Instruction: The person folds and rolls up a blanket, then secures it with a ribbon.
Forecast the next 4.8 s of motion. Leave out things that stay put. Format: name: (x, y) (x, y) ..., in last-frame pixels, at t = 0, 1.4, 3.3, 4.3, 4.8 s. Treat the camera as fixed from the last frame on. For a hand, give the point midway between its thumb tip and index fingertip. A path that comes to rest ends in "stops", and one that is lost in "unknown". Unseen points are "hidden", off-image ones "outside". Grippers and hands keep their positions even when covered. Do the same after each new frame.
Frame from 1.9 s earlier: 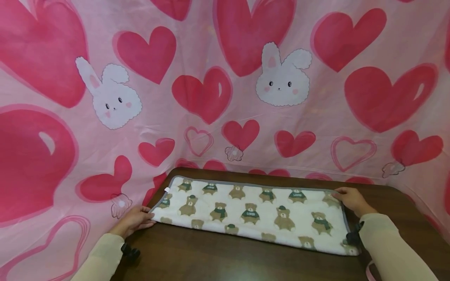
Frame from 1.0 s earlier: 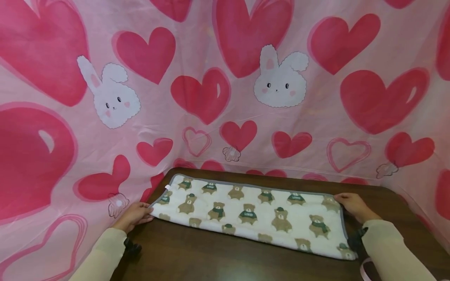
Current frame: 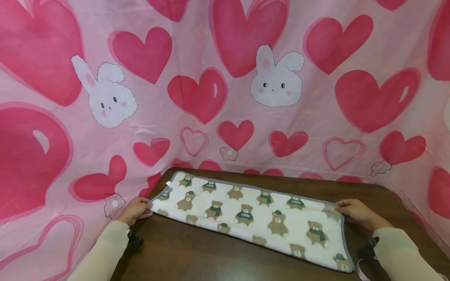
white bear-print blanket: (245, 215) (245, 222) (248, 227) stops
left hand: (149, 206) (152, 196) (207, 211) (295, 269) outside
right hand: (338, 210) (356, 246) (339, 241) stops

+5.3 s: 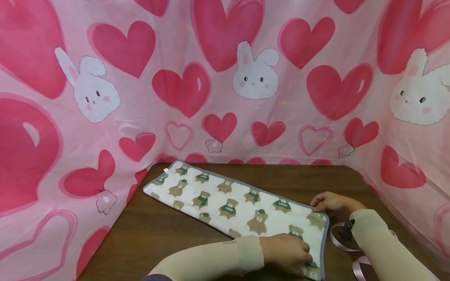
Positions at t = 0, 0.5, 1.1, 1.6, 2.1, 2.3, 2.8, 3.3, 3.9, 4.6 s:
left hand: (305, 275) (310, 275) (312, 260) (298, 257) (284, 225) (282, 219) (278, 214) (281, 214) (292, 205) (297, 217)
right hand: (314, 212) (316, 211) (318, 210) (315, 207) (312, 202) (308, 196) (305, 198) (309, 197) (316, 192) (322, 185)

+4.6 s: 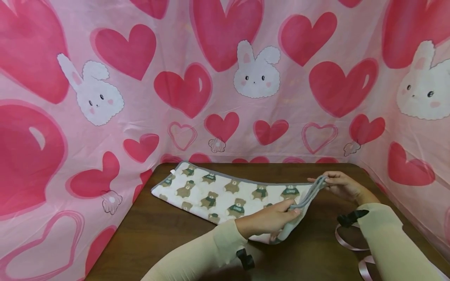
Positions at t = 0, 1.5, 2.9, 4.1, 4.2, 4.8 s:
white bear-print blanket: (241, 203) (267, 218) (249, 203) (228, 198) (228, 198) (221, 201)
left hand: (300, 216) (271, 186) (220, 178) (190, 181) (189, 182) (181, 186)
right hand: (326, 184) (309, 156) (257, 143) (224, 145) (222, 147) (213, 151)

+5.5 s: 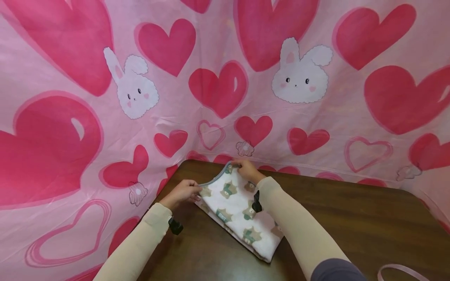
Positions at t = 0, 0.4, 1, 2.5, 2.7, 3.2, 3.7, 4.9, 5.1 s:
white bear-print blanket: (239, 211) (237, 212) (243, 211) (247, 211) (247, 211) (247, 211) (247, 210) (254, 213) (254, 213)
left hand: (200, 192) (197, 195) (194, 199) (194, 198) (195, 197) (196, 197) (198, 197) (208, 187) (209, 186)
right hand: (235, 167) (234, 171) (260, 185) (296, 204) (295, 203) (294, 204) (294, 207) (304, 223) (305, 226)

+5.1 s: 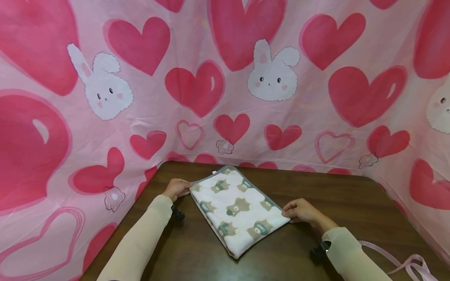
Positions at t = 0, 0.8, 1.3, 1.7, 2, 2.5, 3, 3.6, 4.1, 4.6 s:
white bear-print blanket: (236, 208) (240, 208) (241, 210) (243, 210) (243, 210) (244, 210) (245, 210) (245, 208) (247, 210) (254, 209)
left hand: (191, 186) (198, 181) (204, 178) (209, 176) (210, 174) (210, 192) (219, 227) (222, 244) (218, 241) (221, 239)
right hand: (283, 216) (286, 226) (288, 234) (289, 239) (284, 232) (274, 201) (261, 180) (258, 176) (267, 181) (280, 183)

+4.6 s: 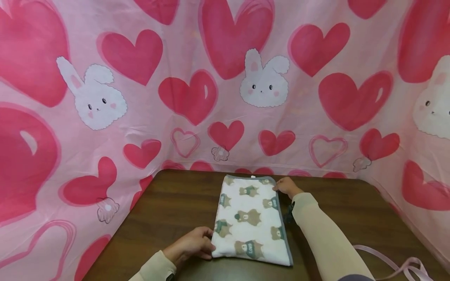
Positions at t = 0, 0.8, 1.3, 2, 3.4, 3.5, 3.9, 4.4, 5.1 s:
left hand: (216, 248) (217, 246) (219, 242) (231, 262) (222, 243) (221, 242) (222, 235) (222, 224) (221, 228)
right hand: (275, 189) (275, 188) (278, 199) (273, 244) (283, 249) (282, 249) (285, 243) (284, 232) (280, 235)

